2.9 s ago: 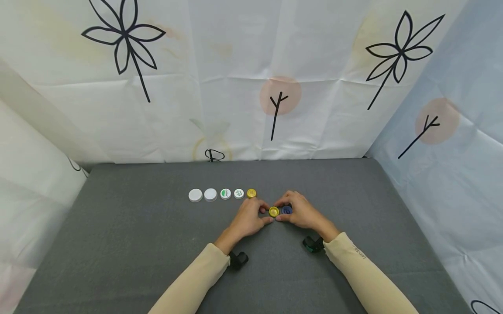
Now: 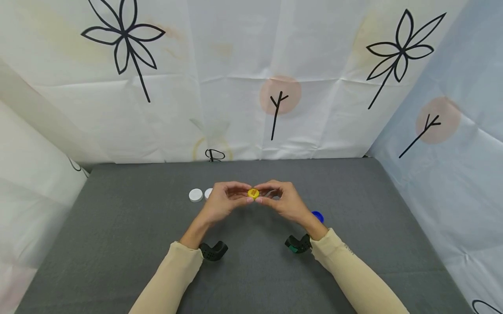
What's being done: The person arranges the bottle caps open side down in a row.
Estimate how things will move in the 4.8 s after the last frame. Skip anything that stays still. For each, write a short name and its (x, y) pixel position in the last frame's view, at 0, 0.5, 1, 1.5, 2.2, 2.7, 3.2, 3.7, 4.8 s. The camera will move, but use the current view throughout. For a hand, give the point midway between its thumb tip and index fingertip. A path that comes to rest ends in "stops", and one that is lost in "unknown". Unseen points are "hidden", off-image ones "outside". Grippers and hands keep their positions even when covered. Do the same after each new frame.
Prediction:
yellow bottle cap with printed logo: (254, 194) (263, 191) stops
light blue bottle cap with logo: (287, 211) (287, 211) (287, 211) (287, 211) (287, 211) (287, 211) (288, 211) (286, 208) (257, 199)
left hand: (252, 196) (261, 194) (263, 193) (262, 195) (270, 201) (282, 213) (285, 214) (283, 210) (254, 200)
right hand: (254, 196) (262, 193) (264, 193) (263, 195) (281, 203) (291, 213) (289, 214) (286, 211) (256, 202)

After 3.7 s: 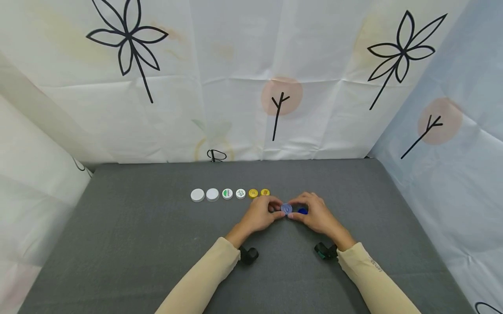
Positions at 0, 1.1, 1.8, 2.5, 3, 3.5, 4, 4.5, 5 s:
light blue bottle cap with logo: (287, 208) (258, 199) (254, 196) (255, 192) (254, 193) (265, 192) (278, 191) stops
left hand: (284, 211) (255, 200) (249, 196) (250, 193) (250, 194) (262, 195) (276, 194) stops
right hand: (287, 211) (258, 202) (254, 197) (256, 194) (254, 195) (265, 194) (278, 193) stops

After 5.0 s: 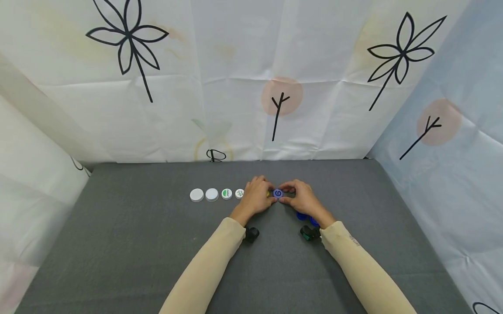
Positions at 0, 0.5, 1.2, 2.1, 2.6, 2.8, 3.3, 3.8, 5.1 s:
small dark blue bottle cap: (301, 215) (301, 215) (302, 213) (279, 207) (255, 203) (251, 201) (252, 200) (254, 199) (266, 195)
left hand: (276, 195) (288, 202) (298, 215) (276, 209) (252, 206) (248, 204) (247, 202) (249, 199) (265, 197)
right hand: (279, 195) (296, 205) (302, 216) (277, 210) (252, 206) (249, 204) (250, 203) (255, 199) (266, 197)

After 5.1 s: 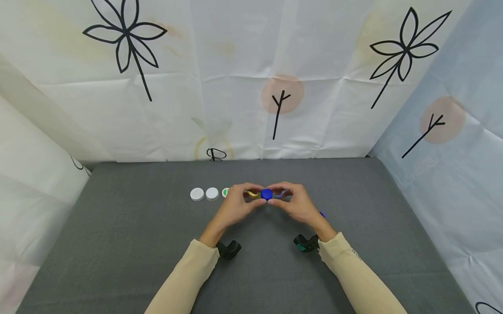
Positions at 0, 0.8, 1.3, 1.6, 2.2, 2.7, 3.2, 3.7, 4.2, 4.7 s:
small dark blue bottle cap: (266, 194) (293, 191) stops
large dark blue bottle cap: (322, 215) (322, 215) (322, 215) (322, 215) (322, 215) (310, 216) (277, 212) (254, 209) (252, 206) (252, 205)
left hand: (265, 197) (291, 192) (291, 193) (297, 198) (312, 220) (306, 218) (272, 214) (251, 210) (248, 207) (246, 203)
right hand: (267, 197) (294, 193) (295, 193) (306, 199) (319, 221) (309, 218) (275, 215) (255, 210) (253, 208) (254, 204)

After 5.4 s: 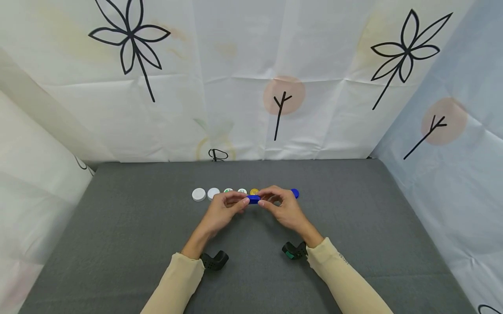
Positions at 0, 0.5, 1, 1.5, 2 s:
large dark blue bottle cap: (254, 200) (254, 198) (256, 200) (277, 196) (304, 191)
left hand: (247, 200) (248, 199) (251, 202) (274, 198) (300, 192)
right hand: (257, 200) (256, 199) (256, 202) (277, 199) (305, 193)

